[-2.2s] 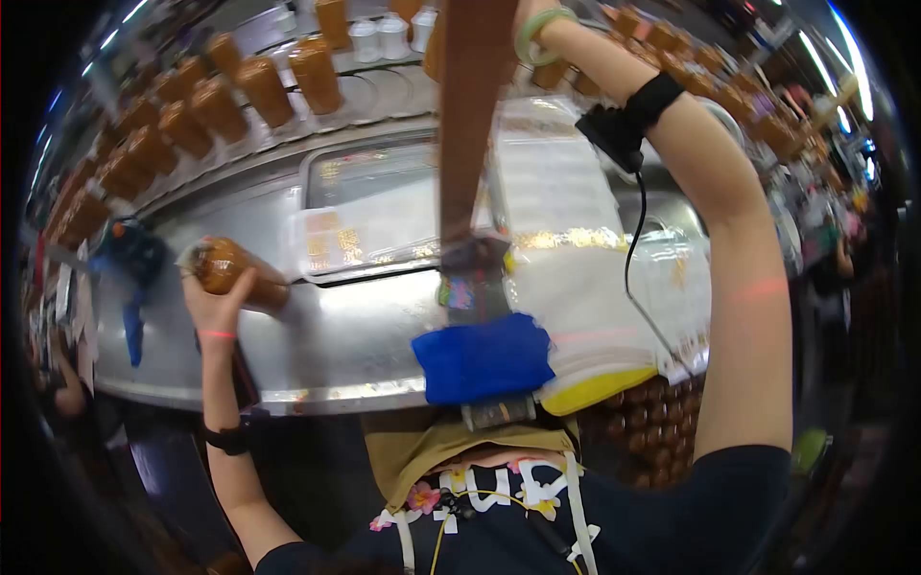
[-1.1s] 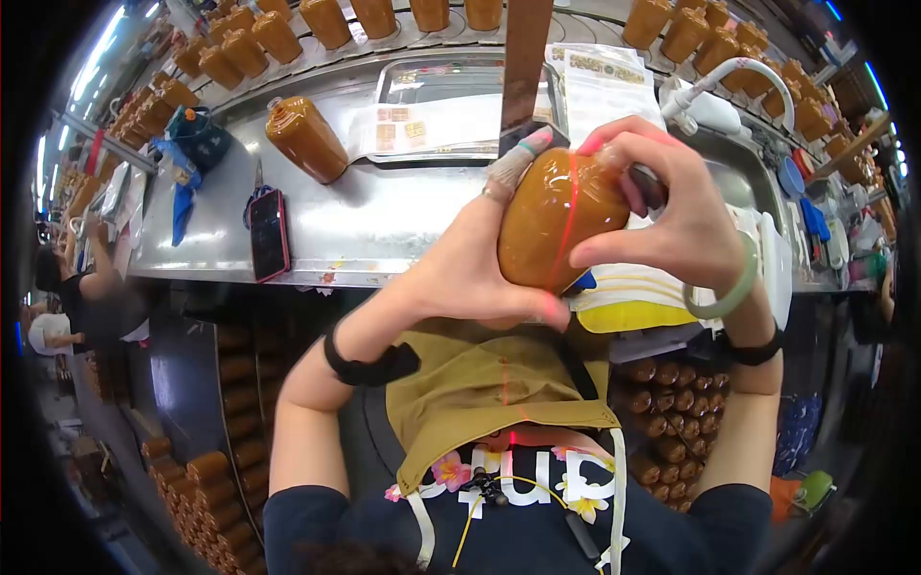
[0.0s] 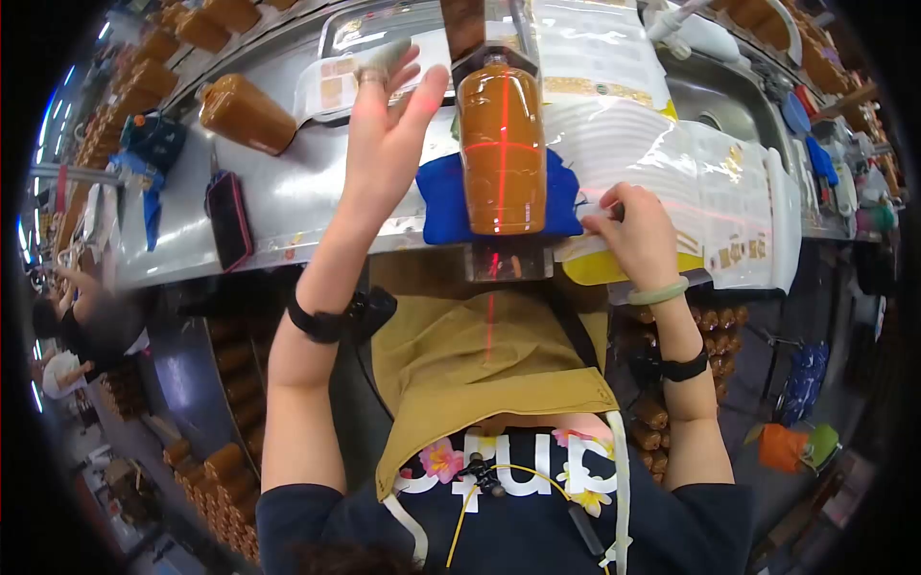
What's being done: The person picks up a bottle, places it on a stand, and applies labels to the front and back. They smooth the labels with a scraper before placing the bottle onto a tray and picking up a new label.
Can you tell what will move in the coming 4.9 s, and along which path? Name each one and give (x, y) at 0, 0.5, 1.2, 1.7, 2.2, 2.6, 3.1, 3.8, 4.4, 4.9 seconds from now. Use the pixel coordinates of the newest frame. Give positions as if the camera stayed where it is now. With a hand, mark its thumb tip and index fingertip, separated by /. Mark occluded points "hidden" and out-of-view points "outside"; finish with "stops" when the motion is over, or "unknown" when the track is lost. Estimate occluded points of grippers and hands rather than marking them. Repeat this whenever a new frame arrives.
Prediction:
thin gold decal strip: hidden hidden (644, 183) (649, 175) (642, 174) (597, 194) (584, 210) (508, 233) (517, 232) (517, 234)
dark green scraper: (616, 211) (647, 210) (691, 208) (697, 205) (687, 203) (658, 222) (641, 235) (581, 246) (585, 239) (584, 239)
left hand: (434, 78)/(407, 45) (252, 125)/(223, 89) (457, 528)/(475, 508) (449, 498)/(451, 482) (423, 486)/(413, 473) (398, 280)/(384, 237) (505, 229)/(456, 149) (497, 236)/(460, 151) (498, 228)/(460, 164) (500, 228)/(461, 165)
right hand: (596, 215)/(614, 206) (633, 210)/(638, 207) (663, 192)/(665, 194) (670, 185)/(672, 187) (663, 182)/(663, 184) (622, 202)/(622, 202) (600, 219)/(605, 219) (539, 241)/(543, 239) (542, 233)/(550, 231) (543, 231)/(551, 230)

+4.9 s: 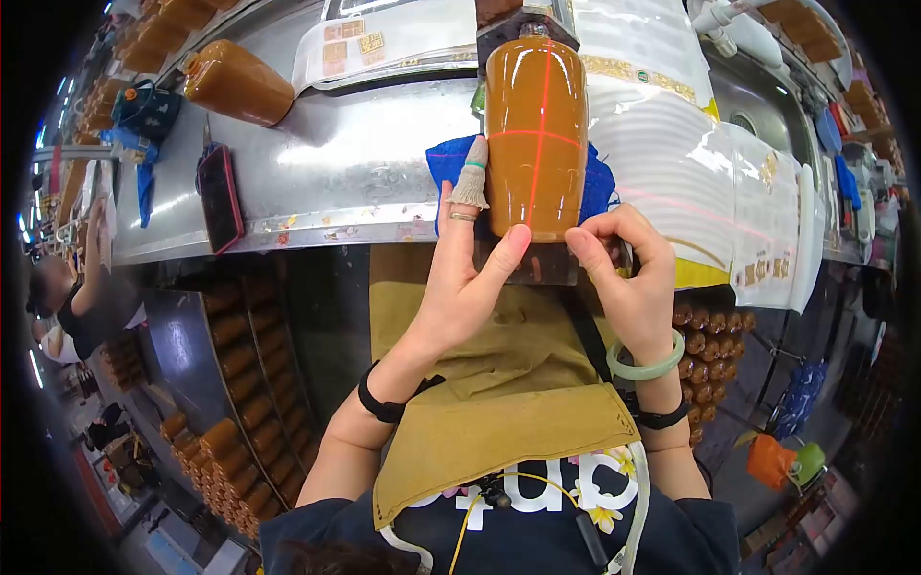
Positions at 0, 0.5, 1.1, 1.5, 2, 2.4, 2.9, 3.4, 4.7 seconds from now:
dark green scraper: (620, 254) (621, 254) (634, 255) (629, 251) (636, 251) (630, 250) (637, 263) (634, 253) (636, 250)
left hand: (524, 232)/(481, 151) (515, 233)/(469, 149) (522, 227)/(503, 249) (528, 237)/(546, 225) (516, 263)/(484, 251) (520, 237)/(516, 215) (519, 228)/(500, 240) (524, 231)/(540, 227) (538, 238)/(533, 240)
right hand: (574, 240)/(582, 239) (567, 237)/(581, 239) (583, 241)/(590, 238) (585, 237)/(590, 236) (603, 219)/(600, 231) (587, 234)/(585, 235) (584, 251)/(587, 246) (584, 243)/(587, 238) (586, 240)/(592, 239)

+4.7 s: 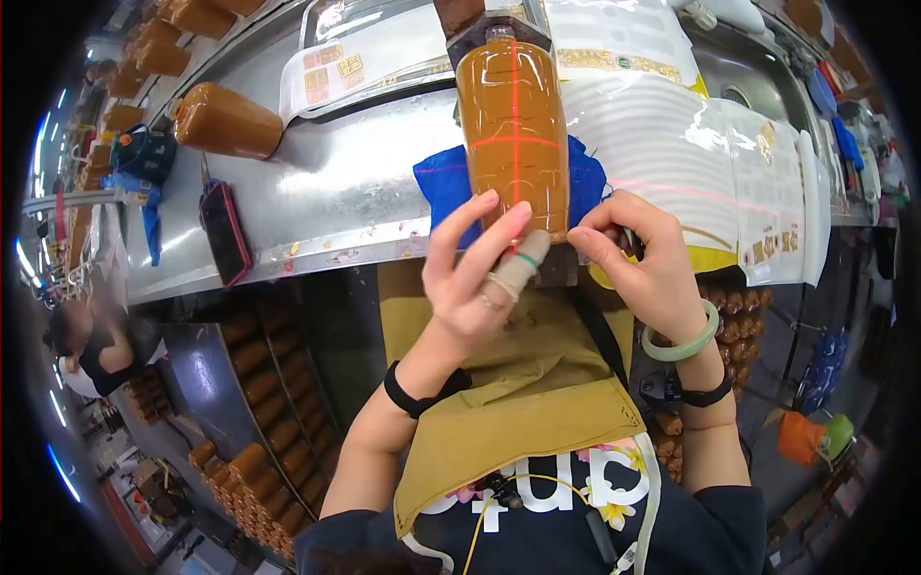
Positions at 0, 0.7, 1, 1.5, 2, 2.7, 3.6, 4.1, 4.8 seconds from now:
thin gold decal strip: (551, 239) (536, 240) (540, 239) (536, 239) (531, 239) (531, 238) (527, 240) hidden hidden
dark green scraper: (629, 243) (629, 246) (628, 243) (623, 241) (623, 240) (619, 240) (607, 232) (596, 236) (599, 245)
left hand: (529, 243)/(523, 245) (504, 228)/(502, 224) (503, 236)/(510, 229) (504, 230)/(502, 214) (493, 231)/(491, 224) (501, 232)/(492, 210) (498, 233)/(491, 211) (509, 245)/(480, 201) (545, 254)/(484, 201)
right hand: (576, 239)/(583, 237) (577, 241)/(584, 239) (574, 237)/(584, 236) (570, 237)/(580, 236) (569, 239)/(579, 238) (562, 237)/(574, 233) (559, 229)/(569, 220) (563, 217)/(571, 217) (571, 231)/(572, 217)

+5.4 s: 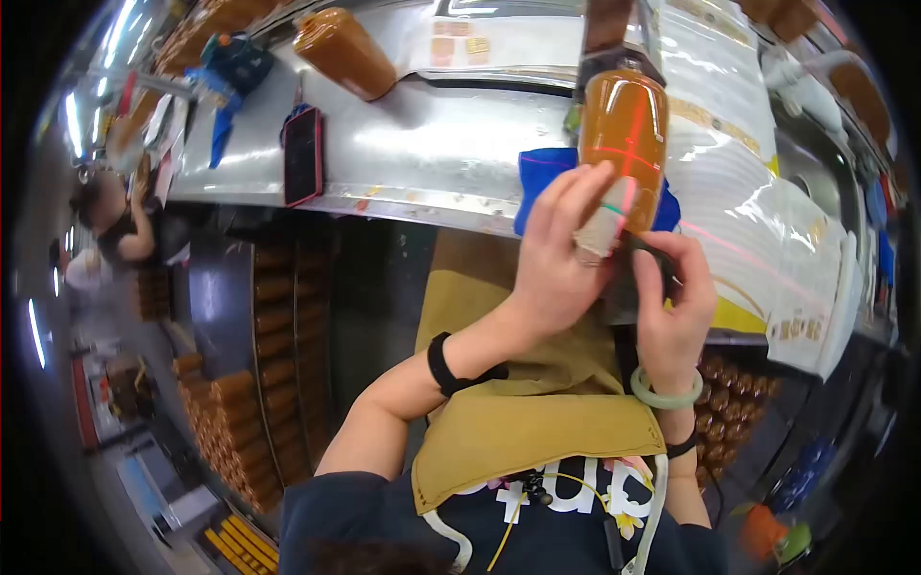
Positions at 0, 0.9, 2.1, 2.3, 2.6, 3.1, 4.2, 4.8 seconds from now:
dark green scraper: (655, 266) (653, 281) hidden hidden hidden hidden hidden (696, 154)
gold character label with red logo: (816, 230) (816, 230) (818, 230) (815, 227) (822, 199) (733, 138) (635, 111) (633, 112)
left hand: (603, 239)/(625, 184) (611, 241)/(605, 167) (596, 235)/(598, 158) (595, 231)/(597, 158) (592, 232)/(593, 151) (603, 243)/(585, 140) (634, 156)/(588, 95) (617, 112)/(590, 82)
right hand: (641, 256)/(646, 241) (668, 259)/(672, 249) (822, 219)/(820, 204) (818, 225)/(816, 217) (819, 191)/(821, 185) (735, 135)/(730, 125) (638, 94)/(647, 88) (645, 136)/(665, 96)

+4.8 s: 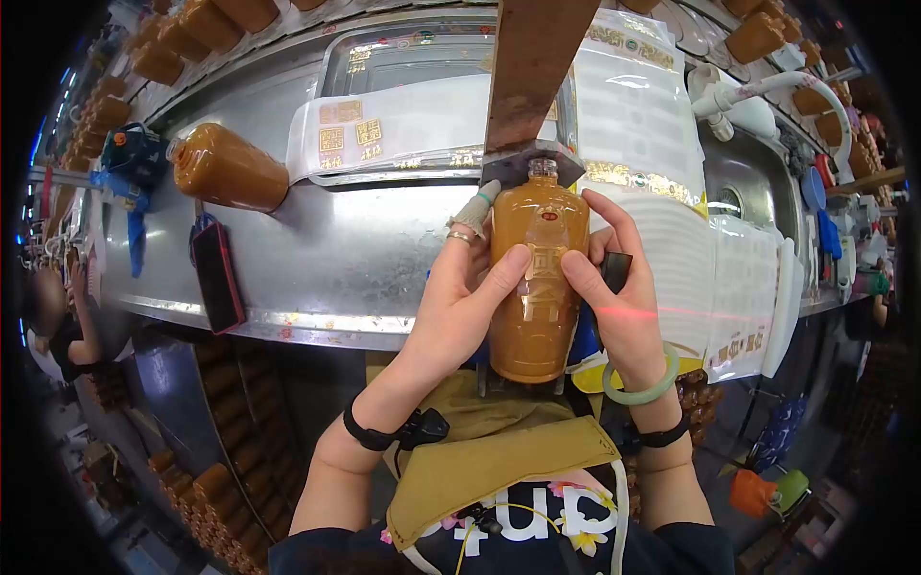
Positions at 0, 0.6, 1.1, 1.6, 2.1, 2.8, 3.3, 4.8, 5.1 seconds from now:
dark green scraper: (616, 270) (616, 269) (621, 262) (615, 210) (612, 194) (587, 163) (629, 189) (548, 184) (590, 168)
left hand: (526, 252)/(495, 191) (528, 251)/(496, 184) (530, 253)/(500, 182) (549, 272)/(500, 187) (548, 271)/(502, 188) (546, 259)/(504, 182) (540, 212)/(518, 181) (474, 199)/(498, 176) (536, 265)/(543, 209)
right hand: (558, 263)/(582, 196) (556, 263)/(582, 195) (575, 246)/(583, 195) (555, 206)/(562, 195) (566, 187)/(573, 170) (620, 149)/(596, 128) (646, 174)/(627, 154) (560, 163)/(538, 143) (616, 151)/(595, 143)

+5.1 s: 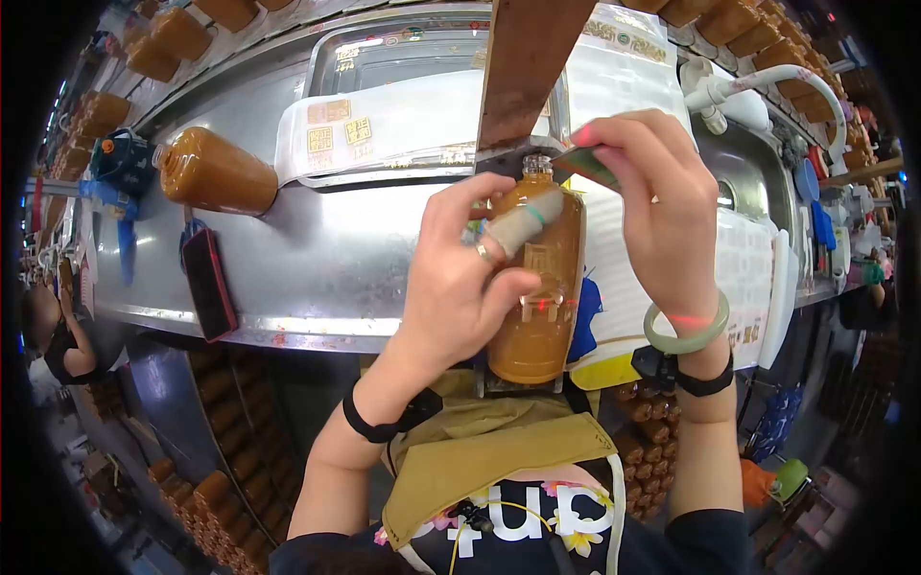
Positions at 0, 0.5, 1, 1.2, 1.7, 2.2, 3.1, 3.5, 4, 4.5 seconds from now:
dark green scraper: (587, 165) (610, 252) (608, 251) (609, 253) (605, 257) (609, 270) (615, 291) (622, 270) (618, 264) (595, 270)
left hand: (533, 265)/(539, 207) (530, 249)/(495, 176) (513, 240)/(495, 183) (512, 239)/(494, 179) (528, 244)/(500, 178) (463, 220)/(495, 188) (523, 290)/(487, 210) (543, 298)/(493, 210) (547, 305)/(494, 210) (483, 266)/(481, 209)
right hand: (614, 147)/(592, 140) (552, 250)/(570, 190) (547, 254)/(571, 190) (549, 256)/(573, 188) (553, 269)/(572, 193) (609, 230)/(576, 192) (565, 295)/(575, 231) (635, 257)/(619, 208) (630, 263)/(639, 209) (599, 264)/(603, 228)

